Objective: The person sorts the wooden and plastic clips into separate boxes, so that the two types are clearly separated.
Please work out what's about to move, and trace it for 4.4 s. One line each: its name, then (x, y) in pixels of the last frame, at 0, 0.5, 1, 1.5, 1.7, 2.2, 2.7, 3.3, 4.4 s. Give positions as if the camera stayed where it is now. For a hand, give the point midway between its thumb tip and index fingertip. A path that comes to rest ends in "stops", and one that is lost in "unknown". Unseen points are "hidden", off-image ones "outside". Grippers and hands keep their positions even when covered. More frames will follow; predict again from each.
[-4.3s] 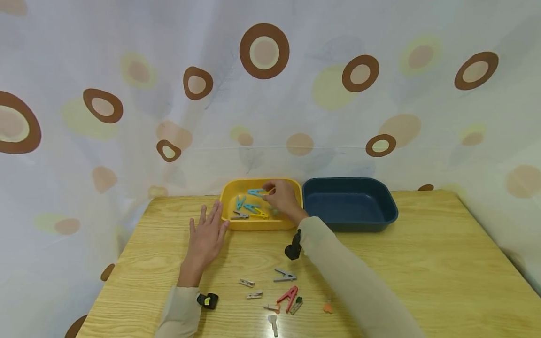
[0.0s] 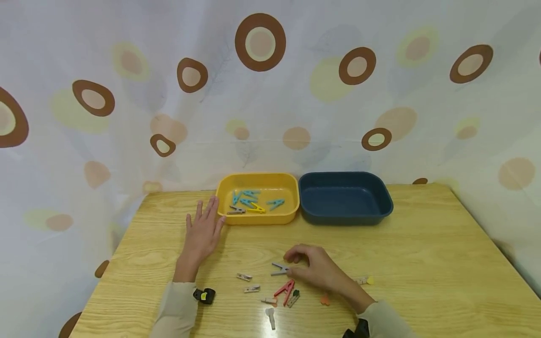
gray plastic clip: (281, 269) (283, 269) (283, 269) (284, 265) (285, 262) (287, 245) (288, 230) (286, 204) (279, 189)
right hand: (290, 262) (291, 265) (291, 264) (292, 260) (293, 258) (296, 243) (297, 228) (295, 203) (287, 187)

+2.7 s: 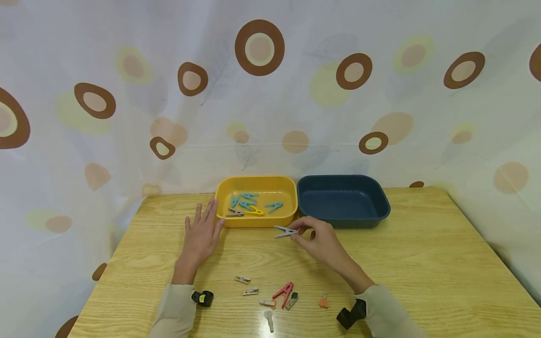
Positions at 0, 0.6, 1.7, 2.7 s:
gray plastic clip: (287, 232) (284, 206) (277, 192) hidden
right hand: (296, 230) (293, 206) (286, 190) unknown

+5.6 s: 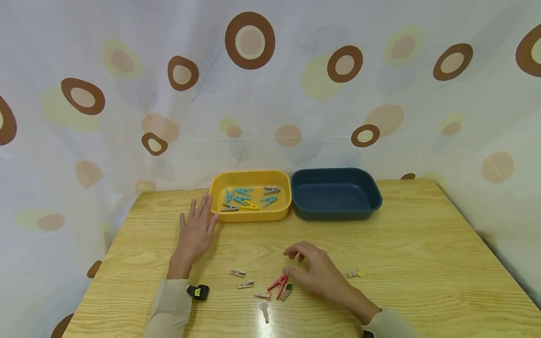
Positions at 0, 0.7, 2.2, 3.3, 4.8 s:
red plastic clip: (279, 284) (279, 284) (278, 282) (281, 261) (270, 206)
right hand: (289, 258) (284, 279) (285, 280) (288, 257) (277, 207)

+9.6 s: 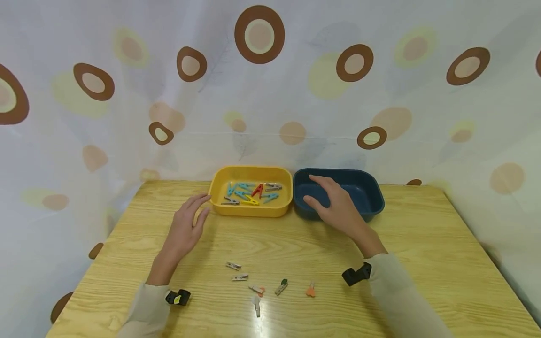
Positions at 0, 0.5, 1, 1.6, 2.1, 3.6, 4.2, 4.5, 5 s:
small plain wooden clip: (233, 266) (233, 266) (233, 266) (235, 266) (234, 268) (247, 254) (262, 235) (275, 219) hidden
left hand: (219, 201) (226, 221) (237, 245) (242, 260) (242, 265) (254, 253) (268, 234) (280, 220) unknown
right hand: (311, 187) (343, 194) (359, 197) (370, 201) (374, 203) stops

